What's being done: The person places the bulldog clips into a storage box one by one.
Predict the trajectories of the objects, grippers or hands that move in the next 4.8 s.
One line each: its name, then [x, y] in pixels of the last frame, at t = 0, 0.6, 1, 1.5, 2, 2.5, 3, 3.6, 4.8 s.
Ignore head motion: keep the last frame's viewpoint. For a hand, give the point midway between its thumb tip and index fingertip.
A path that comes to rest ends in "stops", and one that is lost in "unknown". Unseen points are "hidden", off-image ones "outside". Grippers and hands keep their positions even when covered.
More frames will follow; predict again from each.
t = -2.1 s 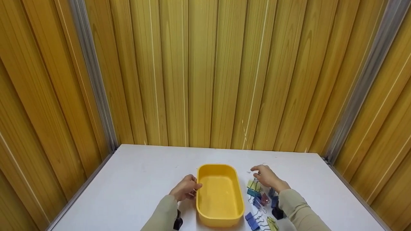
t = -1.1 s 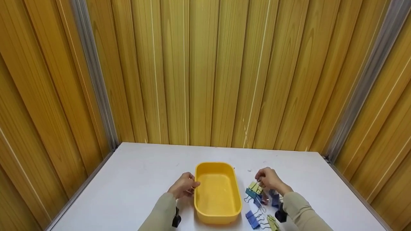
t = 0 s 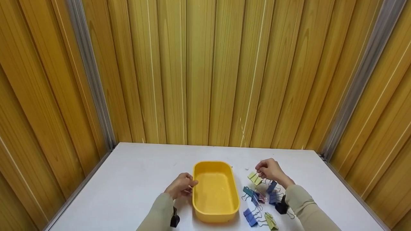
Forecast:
yellow bulldog clip: [255, 178] [250, 175] [247, 173] [241, 172] [232, 170] [225, 169] [217, 168] [210, 171] [209, 181]
right hand: [262, 172] [257, 167] [254, 165] [247, 163] [239, 163] [232, 162] [224, 162] [218, 163] [246, 185]

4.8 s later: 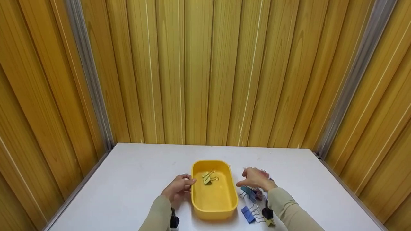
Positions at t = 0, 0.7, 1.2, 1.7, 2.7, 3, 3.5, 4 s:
blue bulldog clip: [252, 197] [252, 197] [252, 198] [249, 205] [249, 199] [249, 192] [247, 182] [243, 174]
right hand: [243, 183] [253, 188] [254, 195] [252, 201] [253, 200] [253, 194] [251, 185] [246, 178]

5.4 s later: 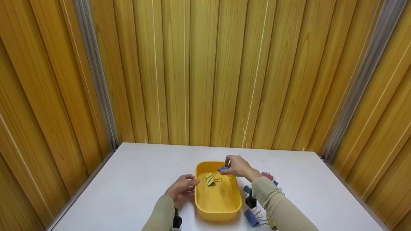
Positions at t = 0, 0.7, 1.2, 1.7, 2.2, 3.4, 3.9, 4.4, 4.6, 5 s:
blue bulldog clip: [223, 169] [220, 181] stops
blue bulldog clip: [251, 218] [251, 218] [251, 218] [251, 218] [251, 218] [249, 206] [249, 201] [245, 184] [242, 178] [236, 172]
right hand: [227, 172] [227, 170] [244, 170] [251, 185] [253, 209] [253, 210] [252, 205] [248, 187] [245, 182] [239, 176]

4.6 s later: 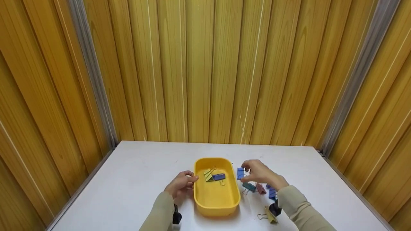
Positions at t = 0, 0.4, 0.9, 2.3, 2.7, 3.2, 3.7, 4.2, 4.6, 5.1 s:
blue bulldog clip: [241, 173] [234, 168] [227, 164] [215, 170] [218, 186] stops
right hand: [244, 177] [238, 172] [231, 168] [219, 174] [229, 166] [246, 179] [246, 185] [246, 187] stops

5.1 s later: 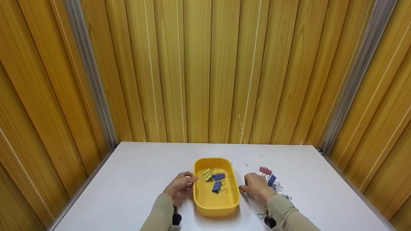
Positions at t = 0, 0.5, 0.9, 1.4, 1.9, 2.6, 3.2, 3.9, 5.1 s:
teal bulldog clip: [243, 190] [246, 186] [245, 175] [239, 167] [231, 162] [219, 165] [212, 184] stops
right hand: [246, 189] [248, 185] [248, 176] [241, 167] [232, 164] [219, 167] [221, 166] [260, 170] [263, 193]

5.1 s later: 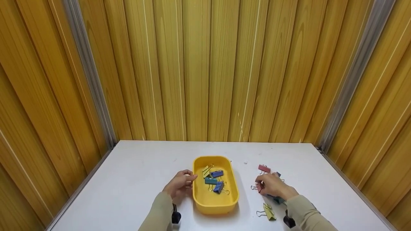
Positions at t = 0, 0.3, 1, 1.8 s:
pink bulldog clip: [259, 186] [259, 184] [251, 172] [238, 165]
right hand: [262, 190] [260, 188] [253, 178] [239, 170]

